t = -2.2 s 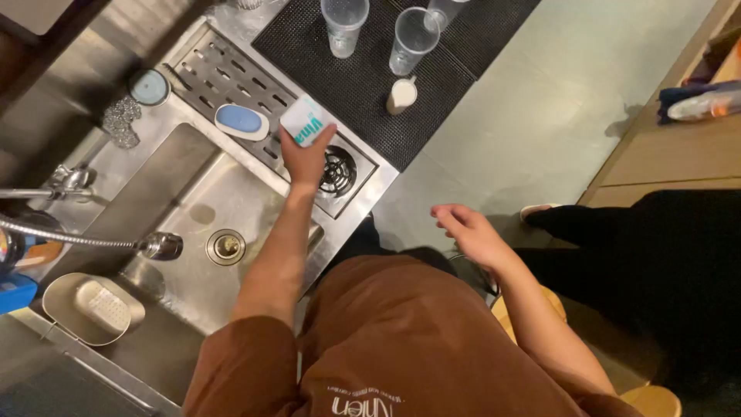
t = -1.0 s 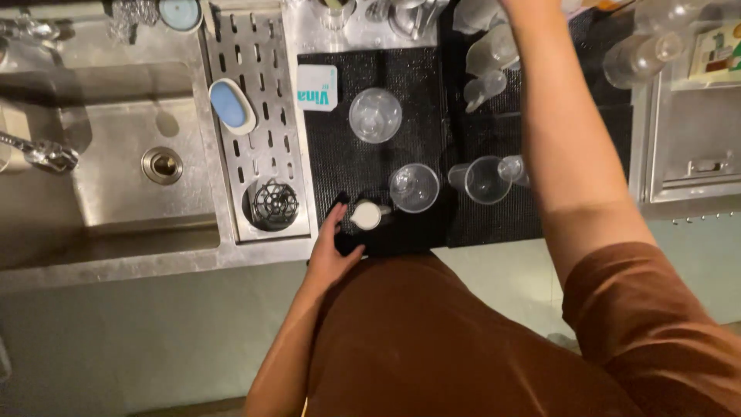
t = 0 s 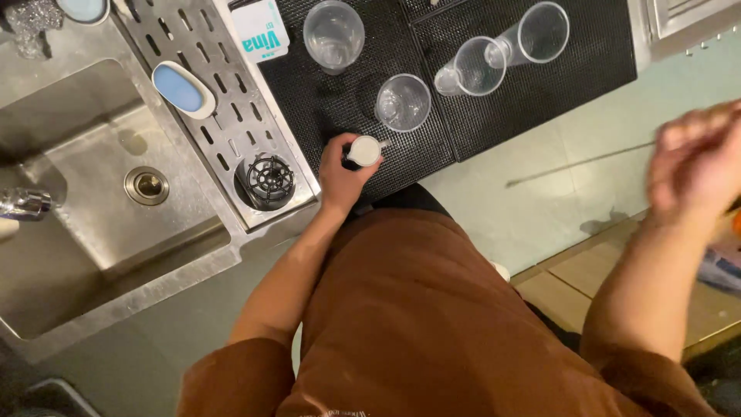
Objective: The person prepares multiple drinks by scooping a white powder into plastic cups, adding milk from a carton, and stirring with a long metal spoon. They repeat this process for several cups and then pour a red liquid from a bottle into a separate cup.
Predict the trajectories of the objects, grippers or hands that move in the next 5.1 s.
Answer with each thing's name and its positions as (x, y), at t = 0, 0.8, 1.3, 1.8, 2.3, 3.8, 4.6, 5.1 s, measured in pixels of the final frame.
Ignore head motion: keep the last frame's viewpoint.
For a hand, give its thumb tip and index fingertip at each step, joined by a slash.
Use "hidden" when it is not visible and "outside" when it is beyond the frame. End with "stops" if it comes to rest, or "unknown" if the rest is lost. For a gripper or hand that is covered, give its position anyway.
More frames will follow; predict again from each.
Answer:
small clear measuring cup with handle: (364, 152) (392, 123) (386, 123) (353, 137) (239, 203) (228, 236) (238, 234) (242, 235)
long twisted metal bar spoon: (619, 152) (527, 162) (618, 167) (592, 131) (300, 169) (200, 256) (223, 260) (234, 254)
left hand: (378, 158)/(358, 141) (391, 149)/(377, 109) (387, 148)/(379, 108) (368, 156)/(352, 111) (284, 204)/(245, 178) (267, 230)/(229, 203) (272, 228)/(244, 204) (279, 227)/(245, 205)
right hand: (740, 111)/(735, 116) (517, 184)/(509, 178) (639, 215)/(607, 178) (691, 154)/(661, 150) (247, 191)/(274, 186) (160, 282)/(205, 273) (185, 283)/(219, 277) (193, 272)/(219, 263)

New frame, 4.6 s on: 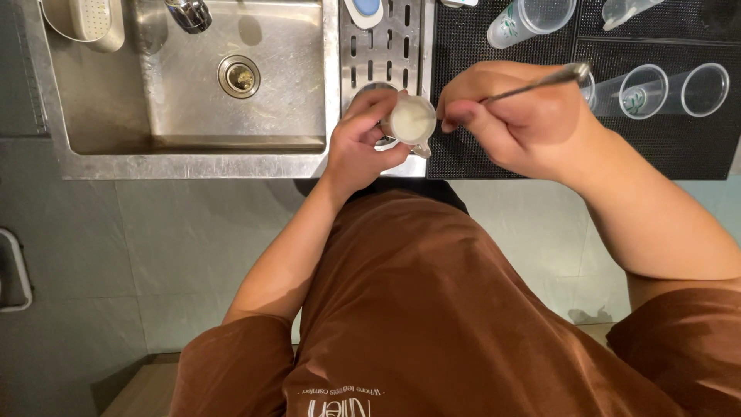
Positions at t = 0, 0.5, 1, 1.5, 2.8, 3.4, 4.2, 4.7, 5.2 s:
small clear measuring cup with handle: (411, 120) (416, 122) (421, 123) (443, 128) (543, 85) (539, 94) (556, 97) (554, 79) (542, 82)
long twisted metal bar spoon: (498, 96) (518, 93) (564, 116) (551, 115) outside (693, 138) (617, 132) (636, 144) (651, 115)
left hand: (411, 142)/(406, 104) (416, 144)/(409, 104) (420, 145)/(417, 100) (437, 151)/(438, 107) (526, 106)/(559, 64) (521, 108)/(549, 71) (539, 117)/(573, 85) (532, 97)/(580, 66) (524, 99)/(555, 63)
right hand: (453, 101)/(452, 123) (472, 91)/(463, 109) (513, 112)/(499, 120) (514, 115)/(511, 133) outside/(725, 84) (714, 136)/(687, 133) (629, 127)/(616, 125) (664, 149)/(647, 149) (654, 106)/(626, 107)

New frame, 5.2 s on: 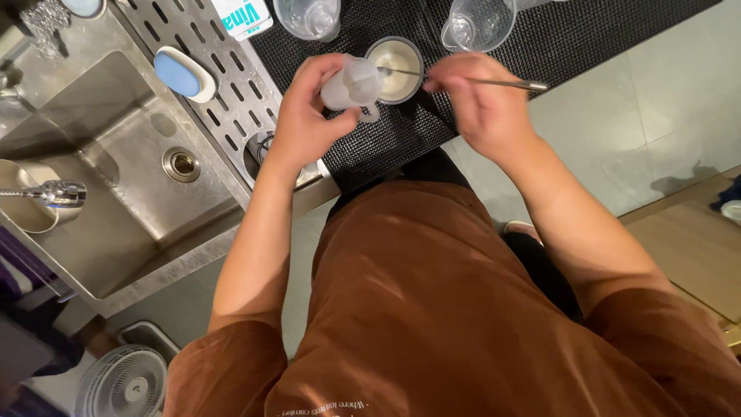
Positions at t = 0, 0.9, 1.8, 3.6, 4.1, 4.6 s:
small clear measuring cup with handle: (353, 87) (306, 139) (175, 281) (641, 4) outside outside
long twisted metal bar spoon: (463, 79) (394, 116) (223, 155) hidden (248, 135) (248, 135)
left hand: (351, 111)/(351, 65) (328, 155)/(296, 126) (204, 268)/(155, 278) (672, 26)/outside outside outside
right hand: (455, 72)/(436, 79) (444, 85)/(431, 90) (276, 115)/(264, 126) unknown

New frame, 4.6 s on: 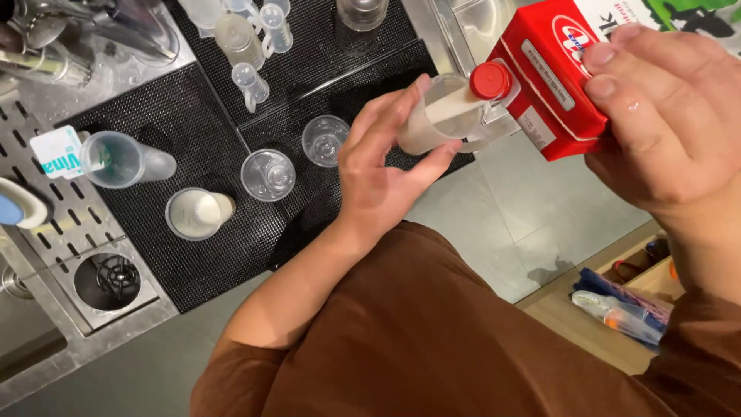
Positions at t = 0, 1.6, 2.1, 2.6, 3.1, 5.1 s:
small clear measuring cup with handle: (446, 114) (465, 118) (480, 113) (435, 132) (421, 128) (435, 132)
red-topped milk carton: (562, 75) (591, 87) (565, 70) outside hidden hidden
left hand: (451, 138)/(422, 86) (471, 146)/(441, 94) (478, 141)/(457, 87) (448, 142)/(418, 102) (437, 133)/(403, 97) (444, 152)/(405, 115)
right hand: (573, 109)/(607, 80) (590, 142)/(650, 77) (548, 88)/(608, 39) outside unknown

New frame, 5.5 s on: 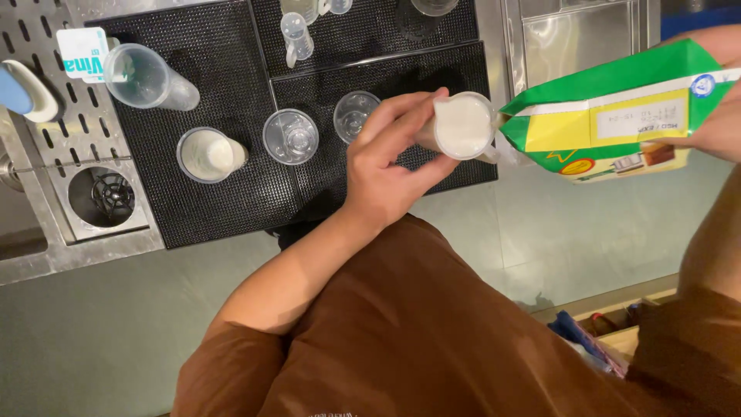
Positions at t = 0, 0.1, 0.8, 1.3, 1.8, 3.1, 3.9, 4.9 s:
small clear measuring cup with handle: (461, 126) (460, 122) (393, 147) (289, 168) (287, 167) (58, 282) outside outside
long twisted metal bar spoon: (60, 167) (60, 167) (60, 167) (60, 167) (60, 167) (60, 167) (51, 155) outside
green and yellow carton: (611, 114) (598, 112) outside outside stops
left hand: (459, 146)/(438, 101) (459, 142)/(439, 99) (393, 159)/(363, 124) (302, 183)/(271, 157) (299, 182)/(272, 152) (79, 285)/(31, 281) outside outside
right hand: (620, 138)/(627, 76) (604, 131)/(611, 78) outside (577, 25)/(581, 16) (538, 84)/(545, 78) (103, 153)/(110, 175) (2, 110)/(15, 132) outside

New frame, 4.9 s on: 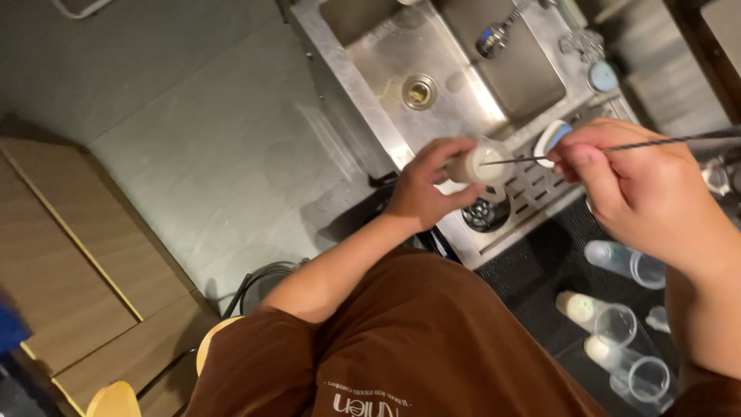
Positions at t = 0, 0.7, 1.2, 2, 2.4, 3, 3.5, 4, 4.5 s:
small clear measuring cup with handle: (484, 163) (453, 172) (455, 175) (492, 192) (545, 236) (646, 355) (662, 390) (652, 386) (631, 373)
long twisted metal bar spoon: (614, 148) (547, 134) (544, 138) (593, 190) (666, 261) outside outside outside outside
left hand: (477, 190)/(472, 148) (452, 196)/(446, 159) (451, 199)/(450, 162) (485, 218)/(488, 180) (525, 254)/(538, 218) (623, 365)/(649, 340) (642, 397)/(666, 379) (632, 393)/(655, 375) (620, 382)/(643, 365)
right hand: (574, 145)/(561, 165) (521, 128)/(521, 171) (525, 132)/(519, 169) (582, 173)/(562, 205) (644, 239)/(623, 267) outside outside outside outside

